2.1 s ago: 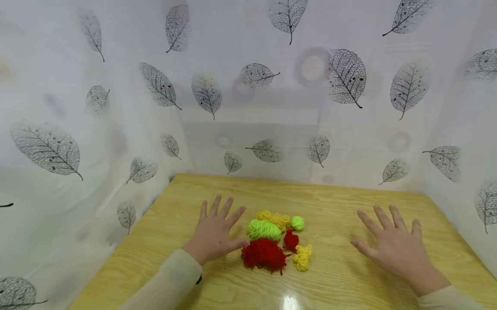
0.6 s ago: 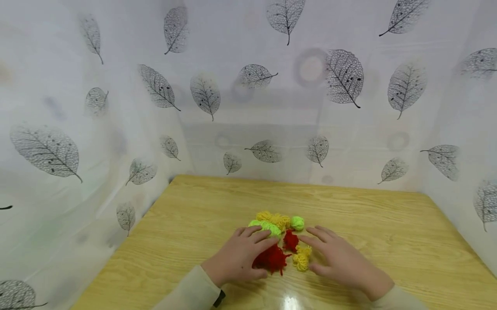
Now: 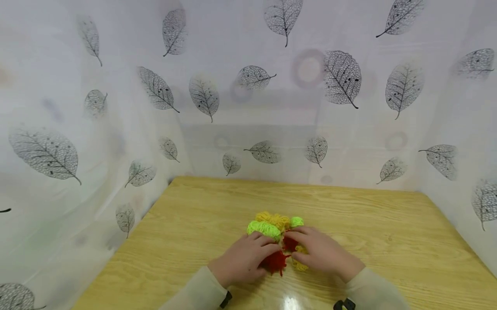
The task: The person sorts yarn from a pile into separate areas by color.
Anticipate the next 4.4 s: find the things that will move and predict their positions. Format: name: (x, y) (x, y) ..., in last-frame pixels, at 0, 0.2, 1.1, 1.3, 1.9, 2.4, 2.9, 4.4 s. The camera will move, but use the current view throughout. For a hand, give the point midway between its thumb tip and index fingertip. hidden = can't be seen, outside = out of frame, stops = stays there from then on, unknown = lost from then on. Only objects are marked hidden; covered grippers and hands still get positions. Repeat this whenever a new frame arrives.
small red yarn bundle: (290, 243) (289, 244) (294, 239) (305, 237) (360, 239) (368, 244) (384, 240) (355, 229)
small yellow yarn bundle: (301, 261) (301, 261) (301, 261) (307, 255) (338, 247) (346, 244) (361, 247) (348, 253)
right hand: (287, 245) (285, 245) (289, 240) (300, 237) (353, 242) (364, 245) (378, 242) (352, 229)

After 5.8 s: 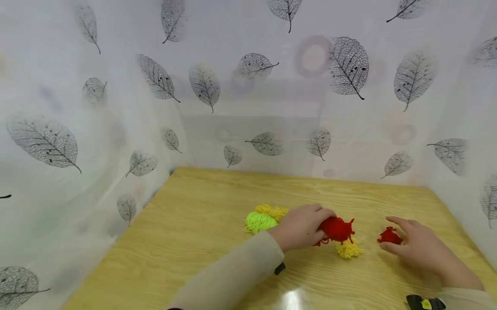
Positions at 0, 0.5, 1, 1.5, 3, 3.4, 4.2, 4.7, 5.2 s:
large red yarn bundle: (335, 229) (371, 218) (373, 222) (368, 224) (367, 219) stops
large yellow yarn bundle: (272, 212) (272, 212) (272, 212) (272, 212) (277, 215) (278, 216) (279, 210) (284, 190) (287, 183)
left hand: (331, 226) (369, 216) (373, 222) (366, 223) (274, 212) (276, 215) (277, 210) (282, 191) (286, 183)
right hand: (383, 230) (385, 229) (383, 228) (375, 226) (337, 255) stops

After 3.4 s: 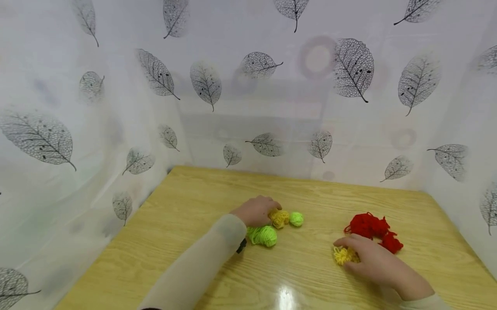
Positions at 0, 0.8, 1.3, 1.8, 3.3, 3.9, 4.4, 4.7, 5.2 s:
small yellow yarn bundle: (344, 255) (342, 255) (343, 254) (342, 253) (328, 218) (310, 202) (298, 194) stops
large yellow yarn bundle: (278, 218) (279, 212) (285, 192) (288, 184) (283, 193) (281, 192) (280, 193) stops
left hand: (277, 217) (277, 212) (283, 193) (287, 185) (285, 183) (280, 190) (275, 197) (274, 200) (271, 203)
right hand: (337, 258) (338, 260) (339, 259) (338, 258) (322, 218) (306, 202) (296, 195) stops

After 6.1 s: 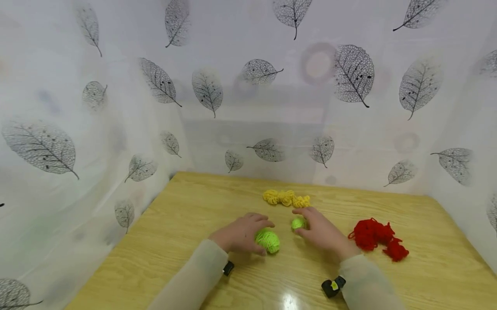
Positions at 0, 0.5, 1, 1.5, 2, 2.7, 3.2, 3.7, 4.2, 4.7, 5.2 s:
large green yarn skein: (266, 241) (267, 242) (266, 241) (252, 221) (225, 204) (203, 201) (198, 204) stops
small green yarn ball: (298, 225) (299, 232) (299, 234) (299, 233) (299, 232) (298, 233) (299, 233) (299, 233) (299, 232) (277, 227) (232, 213)
left hand: (271, 240) (266, 242) (264, 240) (251, 222) (223, 205) (200, 201) (195, 204) (197, 206) (200, 203) (201, 198) (197, 202)
right hand: (293, 220) (295, 232) (293, 235) (294, 235) (293, 234) (294, 234) (294, 234) (294, 234) (294, 234) (272, 227) (228, 213)

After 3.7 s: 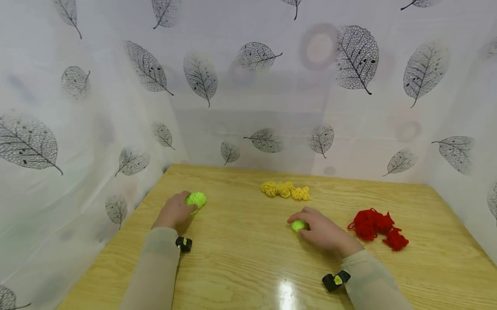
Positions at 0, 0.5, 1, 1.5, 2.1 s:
small green yarn ball: (298, 226) (298, 226) (276, 221) (229, 207) hidden
right hand: (293, 227) (293, 228) (271, 221) (226, 207) unknown

